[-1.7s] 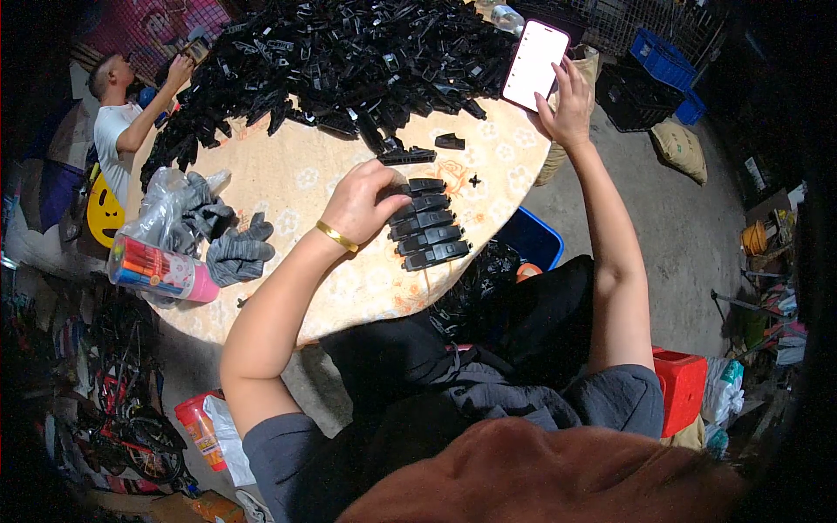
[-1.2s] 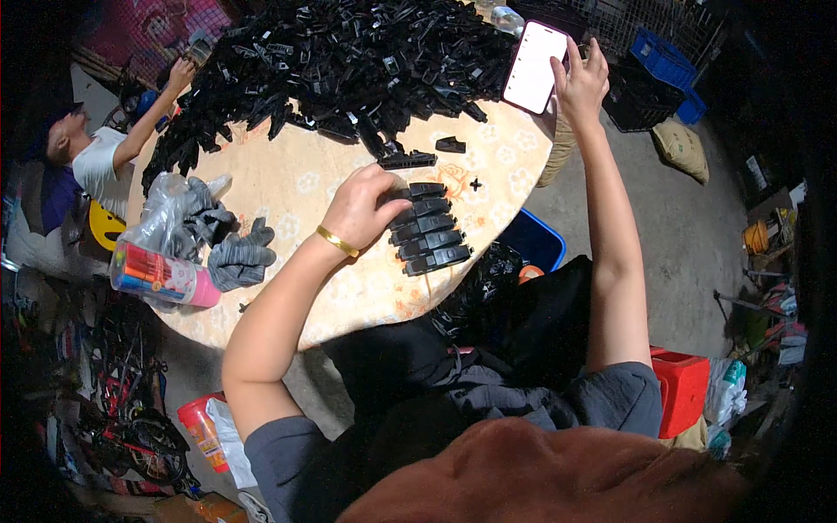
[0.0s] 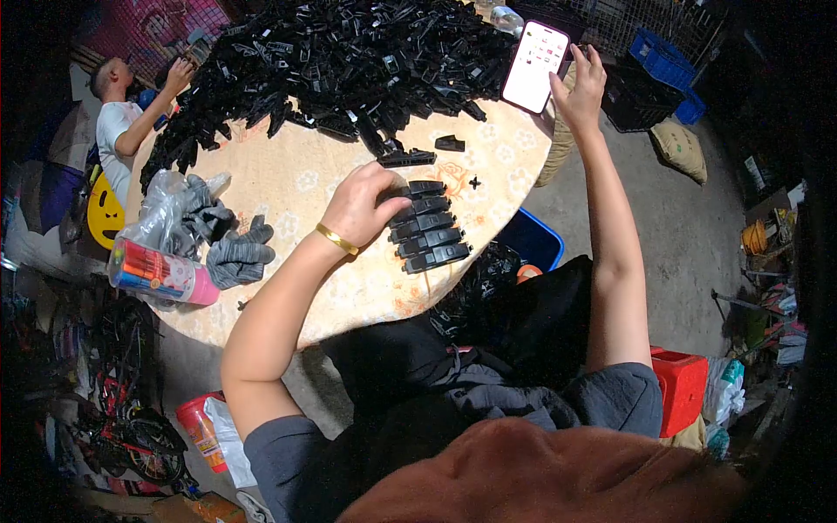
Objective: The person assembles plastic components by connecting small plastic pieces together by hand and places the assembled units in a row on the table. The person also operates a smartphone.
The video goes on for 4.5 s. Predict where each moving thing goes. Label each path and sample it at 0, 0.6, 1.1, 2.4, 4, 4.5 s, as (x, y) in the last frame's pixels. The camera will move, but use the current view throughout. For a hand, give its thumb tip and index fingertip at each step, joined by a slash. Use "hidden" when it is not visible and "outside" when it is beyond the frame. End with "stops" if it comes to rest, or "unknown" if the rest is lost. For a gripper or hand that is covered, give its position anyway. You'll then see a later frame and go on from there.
right hand: (553, 69)/(573, 45) (543, 82)/(563, 46) (548, 73)/(575, 45) (553, 74)/(558, 60) (546, 80)/(550, 55) (536, 83)/(536, 67)

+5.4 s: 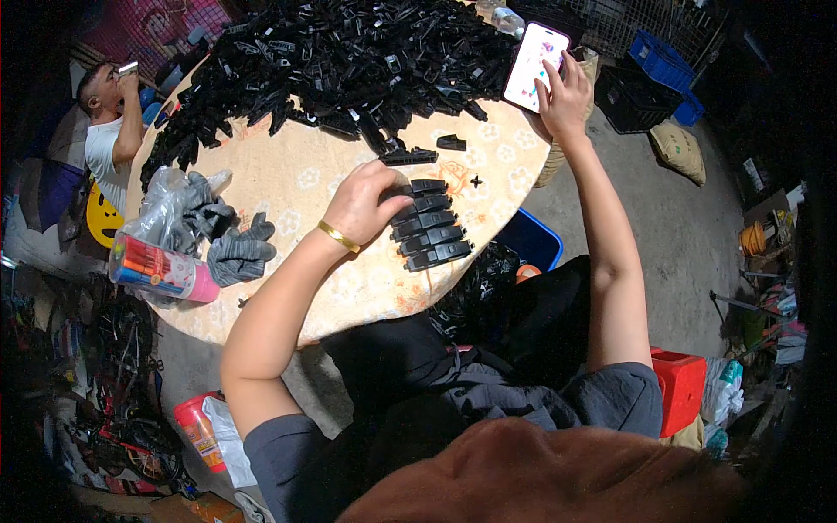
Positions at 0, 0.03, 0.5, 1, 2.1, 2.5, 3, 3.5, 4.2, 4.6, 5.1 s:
black plastic assembly: (421, 187) (421, 187) (421, 187) (421, 187) (422, 188) (420, 186) (421, 188) (428, 213) stops
long black plastic piece: (409, 157) (409, 157) (409, 157) (409, 157) (409, 157) (409, 157) (409, 157) (419, 162) (409, 178) (409, 180) (416, 200)
small black plastic clip: (452, 143) (452, 143) (452, 143) (452, 143) (452, 143) (452, 143) (449, 142) (438, 130) (429, 168) hidden hidden
left hand: (404, 200)/(400, 185) (404, 200)/(400, 185) (405, 201)/(399, 185) (405, 201)/(400, 185) (404, 201)/(400, 186) (403, 200)/(399, 185) (405, 199)/(400, 188) (397, 172)/(393, 156) (392, 192)/(389, 177) (397, 191)/(393, 181) (382, 167)/(377, 154)
right hand: (535, 79)/(542, 60) (537, 79)/(544, 60) (528, 84)/(530, 62) (524, 81)/(531, 65) (534, 74)/(543, 57) (521, 86)/(523, 71) (454, 133)/(452, 118) (430, 140)/(419, 121) (438, 178)/(427, 161) (425, 185)/(415, 167) (413, 160)/(406, 145)

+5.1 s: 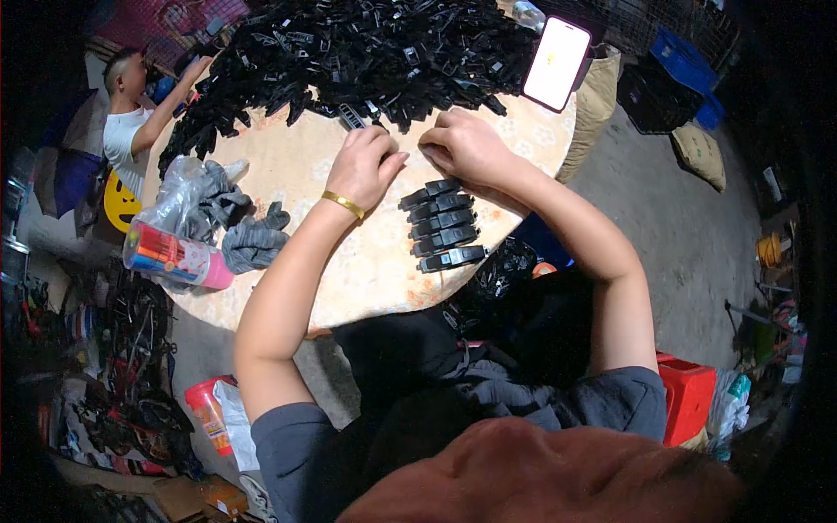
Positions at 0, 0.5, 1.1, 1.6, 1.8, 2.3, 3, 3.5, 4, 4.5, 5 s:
long black plastic piece: (385, 141) (422, 167) (410, 166) (413, 167) (414, 168) (424, 174) (426, 188) stops
long black plastic piece: (352, 118) (352, 118) (352, 118) (352, 118) (352, 118) (352, 118) (375, 146) (409, 168) (409, 164) (387, 159) (378, 163)
small black plastic clip: (433, 150) (461, 141) (431, 156) (426, 159) (434, 156) hidden hidden hidden hidden hidden hidden
small black plastic clip: hidden hidden hidden hidden hidden hidden hidden hidden hidden (456, 113) (449, 132)
left hand: (398, 159)/(394, 146) (406, 167)/(410, 154) (405, 177)/(396, 163) (411, 180)/(405, 170) (409, 180)/(403, 170) (416, 184)/(411, 175) (363, 154)/(370, 135) (396, 166)/(397, 160) (399, 176)/(398, 162) (398, 166)/(394, 148) (367, 164)/(374, 148)
right hand: (430, 153)/(423, 138) (459, 149)/(448, 125) (442, 165)/(433, 146) (441, 172)/(433, 153) (447, 168)/(439, 149) (443, 177)/(436, 161) (523, 72)/(538, 41) (487, 98)/(494, 88) (483, 103)/(471, 78) (476, 101)/(459, 90) (447, 159)/(446, 153)

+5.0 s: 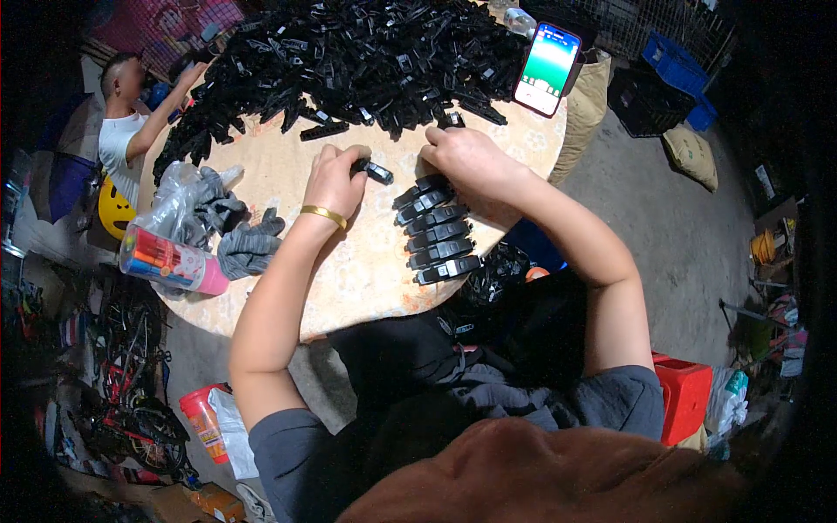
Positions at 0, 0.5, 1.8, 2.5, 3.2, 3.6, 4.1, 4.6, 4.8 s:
long black plastic piece: (371, 170) (398, 184) (394, 187) (417, 213) stops
long black plastic piece: (324, 131) (324, 131) (324, 131) (324, 131) (394, 161) (395, 160) (400, 179) (403, 182) (429, 204)
small black plastic clip: (441, 139) (433, 161) (419, 177) hidden hidden hidden hidden hidden hidden
small black plastic clip: hidden hidden hidden hidden (445, 156) (435, 174) (421, 174) hidden hidden
left hand: (361, 171)/(367, 155) (393, 195)/(392, 179) (397, 200)/(389, 183) (380, 168)/(373, 154) (389, 179)/(385, 166) (393, 176)/(391, 156) (403, 191)/(396, 171) (399, 197)/(393, 182) (414, 215)/(407, 204)
right hand: (439, 165)/(438, 159) (437, 176)/(419, 151) (434, 187)/(423, 167) (433, 186)/(427, 171) (446, 154)/(444, 149) (442, 185)/(439, 169) (430, 183)/(427, 167) (419, 193)/(414, 177) (416, 169)/(416, 160)

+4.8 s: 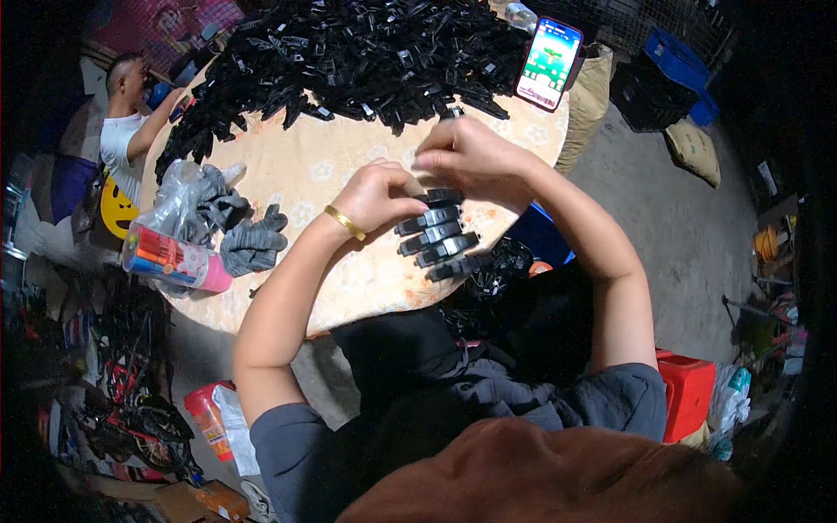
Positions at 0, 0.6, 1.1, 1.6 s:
long black plastic piece: hidden (353, 138) (416, 172) (416, 174)
left hand: (419, 210)/(412, 199) (381, 143)/(369, 132) (409, 183)/(405, 170) (405, 185)/(403, 170)
right hand: (421, 163)/(421, 155) (396, 102)/(384, 88) (447, 123)/(456, 103) (459, 124)/(458, 113)

